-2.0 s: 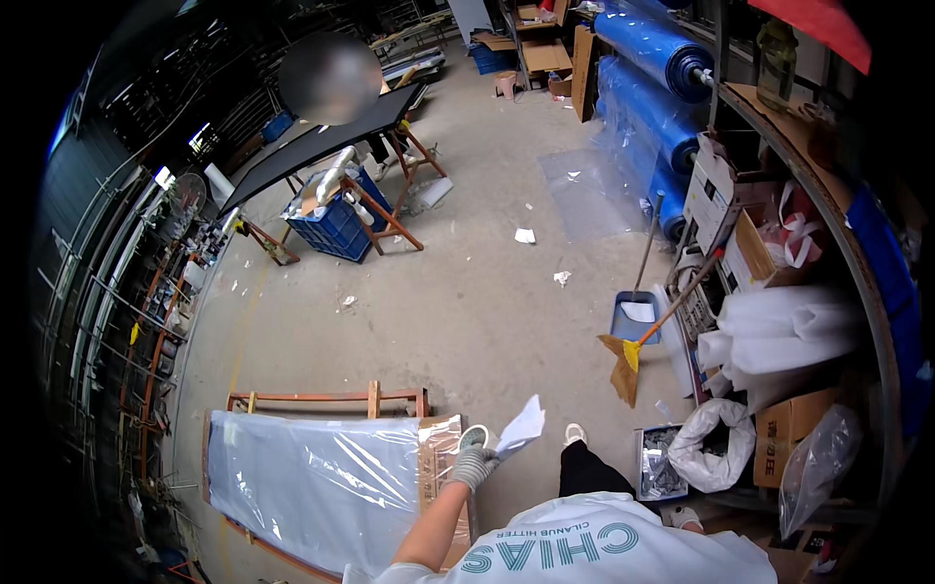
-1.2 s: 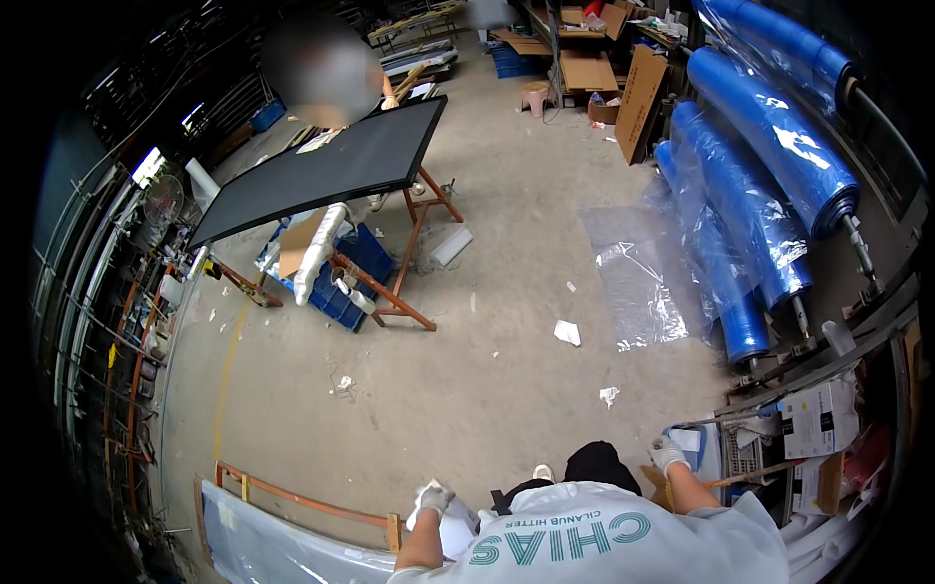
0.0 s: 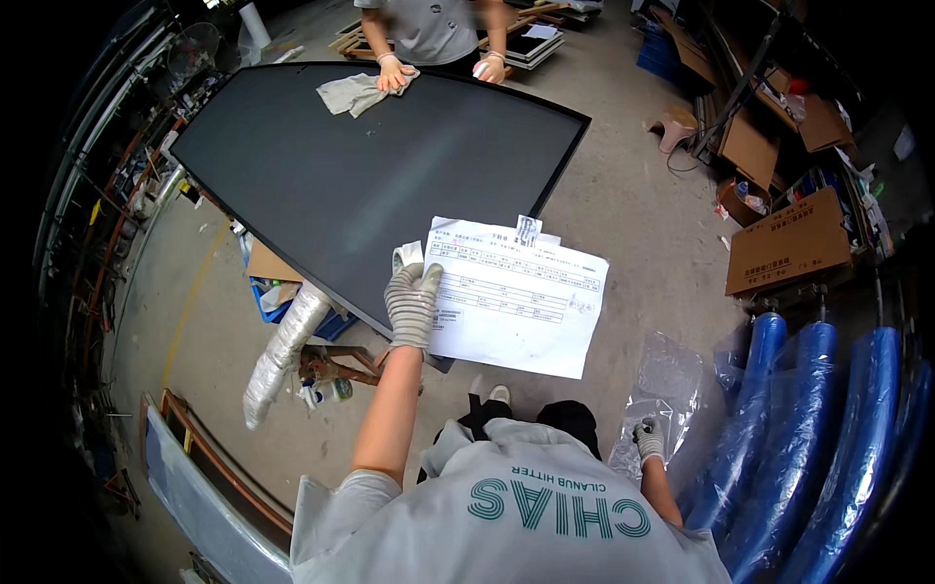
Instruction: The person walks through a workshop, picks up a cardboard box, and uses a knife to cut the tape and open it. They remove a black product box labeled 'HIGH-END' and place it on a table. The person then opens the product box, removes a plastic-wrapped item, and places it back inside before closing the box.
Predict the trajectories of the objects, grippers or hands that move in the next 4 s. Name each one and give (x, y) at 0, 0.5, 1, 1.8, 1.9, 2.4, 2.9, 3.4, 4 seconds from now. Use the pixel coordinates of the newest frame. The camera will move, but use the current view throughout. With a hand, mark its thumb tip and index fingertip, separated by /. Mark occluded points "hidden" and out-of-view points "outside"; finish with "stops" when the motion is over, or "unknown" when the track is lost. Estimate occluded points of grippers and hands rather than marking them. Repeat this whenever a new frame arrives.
white printed paper sheets: (514, 299) (475, 235) (468, 250) (537, 201) (552, 196) (742, 227) (778, 222) (822, 178) (847, 129)
white masking tape roll: (408, 260) (346, 265) (377, 288) (433, 167) (454, 151) (720, 186) (738, 187) hidden hidden
white and black marker pen: (647, 428) (588, 207) (507, 210) (600, 196) (609, 193) (764, 246) (794, 208) (839, 205) (852, 186)
left hand: (438, 268)/(433, 271) (398, 249)/(372, 250) (420, 277)/(402, 271) (468, 196)/(458, 183) (491, 191)/(483, 178) (718, 221)/(719, 211) (734, 195)/(738, 197) (808, 154)/(801, 158) (838, 116)/(834, 117)
right hand: (634, 423)/(642, 416) (578, 219)/(579, 206) (503, 236)/(495, 207) (574, 215)/(592, 180) (583, 211)/(601, 180) (748, 242)/(768, 234) (786, 207)/(791, 199) (830, 199)/(840, 200) (846, 181)/(852, 178)

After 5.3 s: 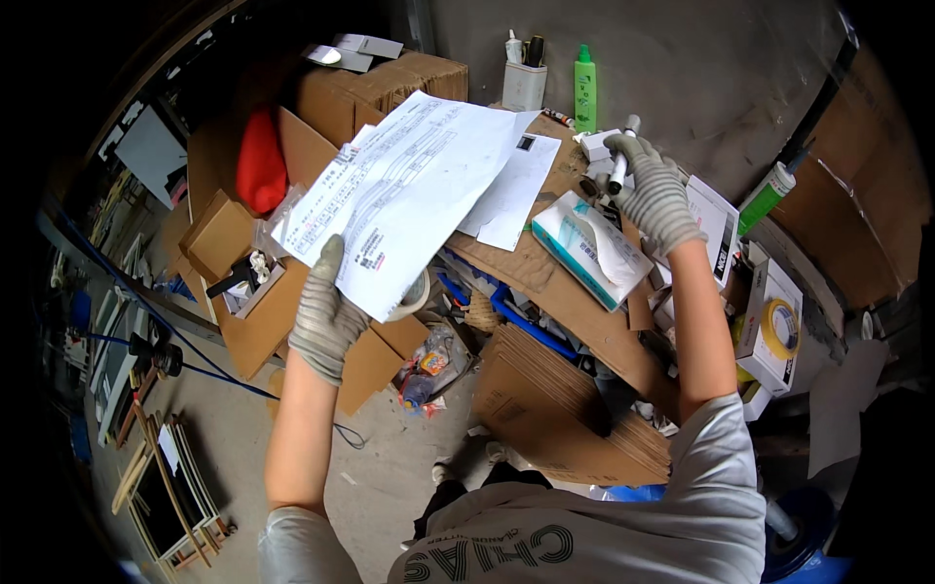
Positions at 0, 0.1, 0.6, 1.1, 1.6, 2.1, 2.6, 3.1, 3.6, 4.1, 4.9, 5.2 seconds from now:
white printed paper sheets: (402, 197) (404, 162) (382, 123) (465, 119) (504, 175) (500, 184) (500, 184) (500, 184) (500, 184) (500, 184) hidden hidden
white masking tape roll: (409, 295) (402, 254) (376, 214) (459, 199) (461, 252) (486, 385) (611, 392) (616, 389) (616, 389) (616, 389) hidden hidden
white and black marker pen: (622, 155) (662, 183) (678, 269) (604, 348) (583, 397) (548, 442) (651, 470) (698, 327) hidden hidden hidden hidden
utility knife with green string: hidden hidden hidden hidden hidden hidden hidden hidden (701, 342) (499, 461) hidden hidden
left hand: (343, 236)/(367, 224) (339, 200)/(361, 189) (331, 151)/(350, 144) (425, 130)/(452, 136) (475, 185)/(482, 219) (479, 400)/(503, 363) (599, 412)/(621, 399) (489, 447)/(500, 424) (429, 544)/(423, 535) outside unknown
right hand: (607, 181)/(613, 147) (636, 207)/(646, 167) (645, 289)/(665, 252) (574, 380)/(587, 338) (552, 436)/(560, 389) (538, 449)/(540, 435) (639, 467)/(647, 456) (707, 351)/(723, 308) (684, 367)/(692, 355) (500, 469)/(497, 455) outside outside

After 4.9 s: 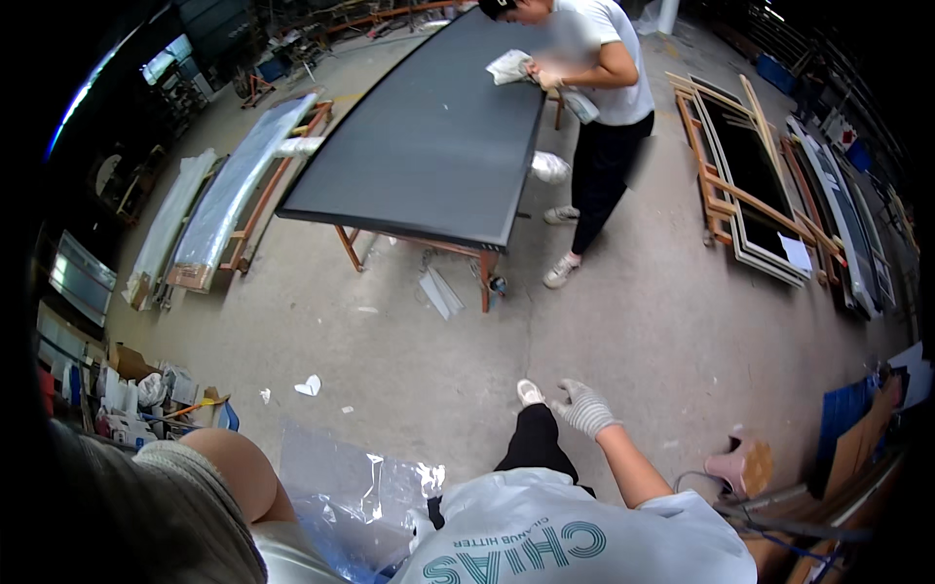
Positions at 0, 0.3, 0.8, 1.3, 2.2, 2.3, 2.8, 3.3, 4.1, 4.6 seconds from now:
utility knife with green string: hidden hidden hidden hidden (187, 327) (172, 339) (140, 308) (125, 305) (146, 265) (129, 273)
right hand: (550, 404)/(559, 388) (529, 258)/(535, 245) (529, 208)/(521, 212) (536, 329)/(537, 334) (195, 316)/(196, 322) (179, 324)/(177, 331) (143, 302)/(149, 306) (121, 305)/(126, 310) (145, 266)/(147, 268) (128, 272)/(130, 274)

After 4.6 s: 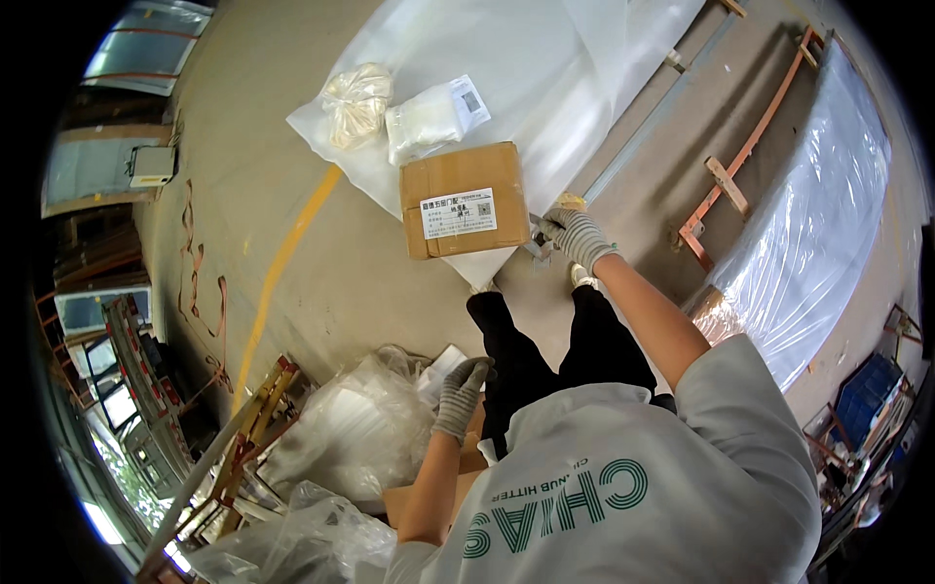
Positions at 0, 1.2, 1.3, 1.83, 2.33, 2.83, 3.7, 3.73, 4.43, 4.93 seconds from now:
utility knife with green string: (544, 222) (532, 186) (530, 183) (522, 167) (527, 212) (525, 179) (543, 253) (544, 253) (408, 205) (398, 219)
cardboard box with white label: (465, 200) (465, 204) (464, 204) (464, 205) (463, 206) (463, 207) (464, 210) (464, 211) (451, 202) (448, 210)
left hand: (484, 365)/(490, 364) (490, 275)/(442, 244) stops
right hand: (545, 225)/(548, 229) (532, 191)/(531, 184) (531, 189)/(528, 181) (526, 173)/(522, 167) (531, 215)/(526, 209) (532, 185)/(531, 180) (549, 253)/(544, 249) (550, 250)/(547, 246) (413, 204)/(416, 204) (409, 219)/(409, 213)

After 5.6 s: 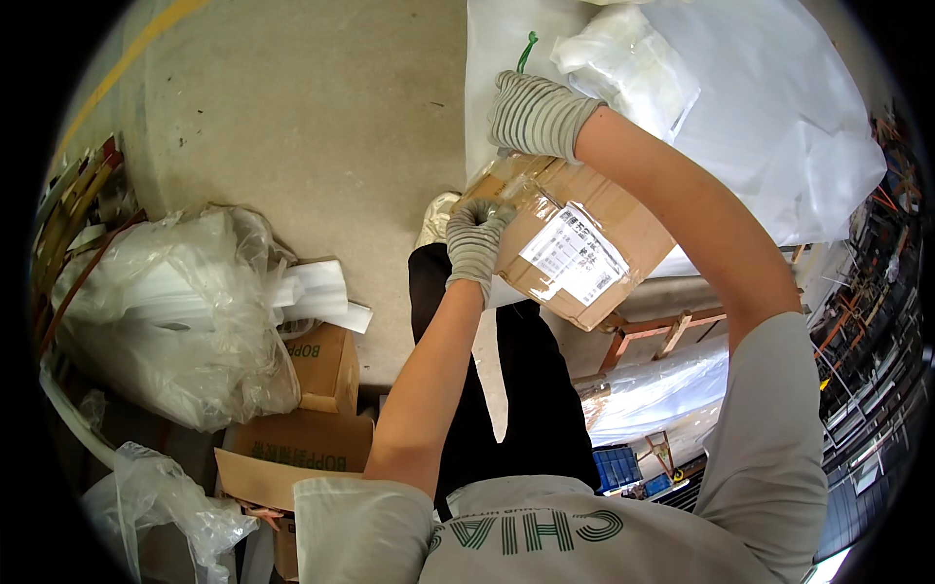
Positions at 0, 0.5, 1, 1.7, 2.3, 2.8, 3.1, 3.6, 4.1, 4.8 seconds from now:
utility knife with green string: (505, 134) (565, 90) (527, 179) (598, 245) (599, 229) (602, 210) (551, 209) (570, 226) (593, 249) (620, 226)
cardboard box with white label: (567, 222) (565, 216) (571, 215) (593, 226) (580, 228) (583, 231) (587, 231) (584, 234) (576, 233) (573, 232)
left hand: (510, 211)/(495, 208) (513, 216)/(501, 219) (512, 189)/(509, 180) (495, 262)/(487, 232) (512, 222)/(518, 190) (510, 229)/(525, 200) (515, 230)/(527, 204) (515, 234)/(525, 208) (510, 233)/(523, 206) (509, 236)/(515, 203)
right hand: (515, 147)/(519, 145) (578, 118)/(582, 110) (551, 185)/(551, 181) (609, 259)/(604, 245) (607, 244)/(602, 231) (611, 223)/(603, 211) (570, 224)/(555, 207) (593, 246)/(582, 232) (613, 265)/(601, 250) (634, 243)/(625, 237)

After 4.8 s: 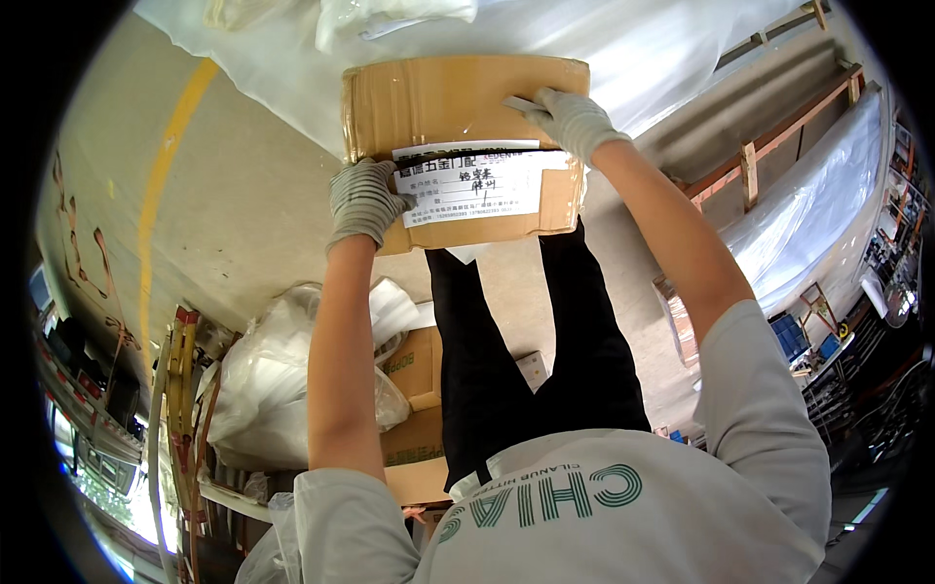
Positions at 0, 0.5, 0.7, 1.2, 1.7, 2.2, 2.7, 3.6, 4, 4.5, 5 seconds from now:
utility knife with green string: (523, 105) (510, 100) (504, 99) (511, 88) (566, 146) (589, 181) (580, 139) (578, 123) (570, 146) (540, 236) (525, 257)
cardboard box with white label: (465, 152) (459, 149) (459, 147) (463, 151) (468, 146) (482, 144) (467, 151) (465, 149) (507, 139) (485, 147) (473, 165)
left hand: (402, 204)/(390, 173) (405, 215)/(392, 192) (406, 222)/(392, 197) (524, 183)/(509, 145) (530, 172)/(522, 158) (537, 198)/(532, 190) (478, 142)/(480, 149) (457, 143)/(464, 151) (453, 84)/(465, 83) (459, 74)/(452, 38) (383, 143)/(370, 134)
right hand: (549, 111)/(544, 110) (522, 97)/(514, 101) (522, 98)/(514, 100) (525, 101)/(529, 106) (579, 159)/(575, 159) (598, 189)/(590, 191) (584, 149)/(574, 152) (578, 126)/(570, 133) (579, 161)/(573, 165) (558, 240)/(557, 250) (542, 253)/(547, 252)

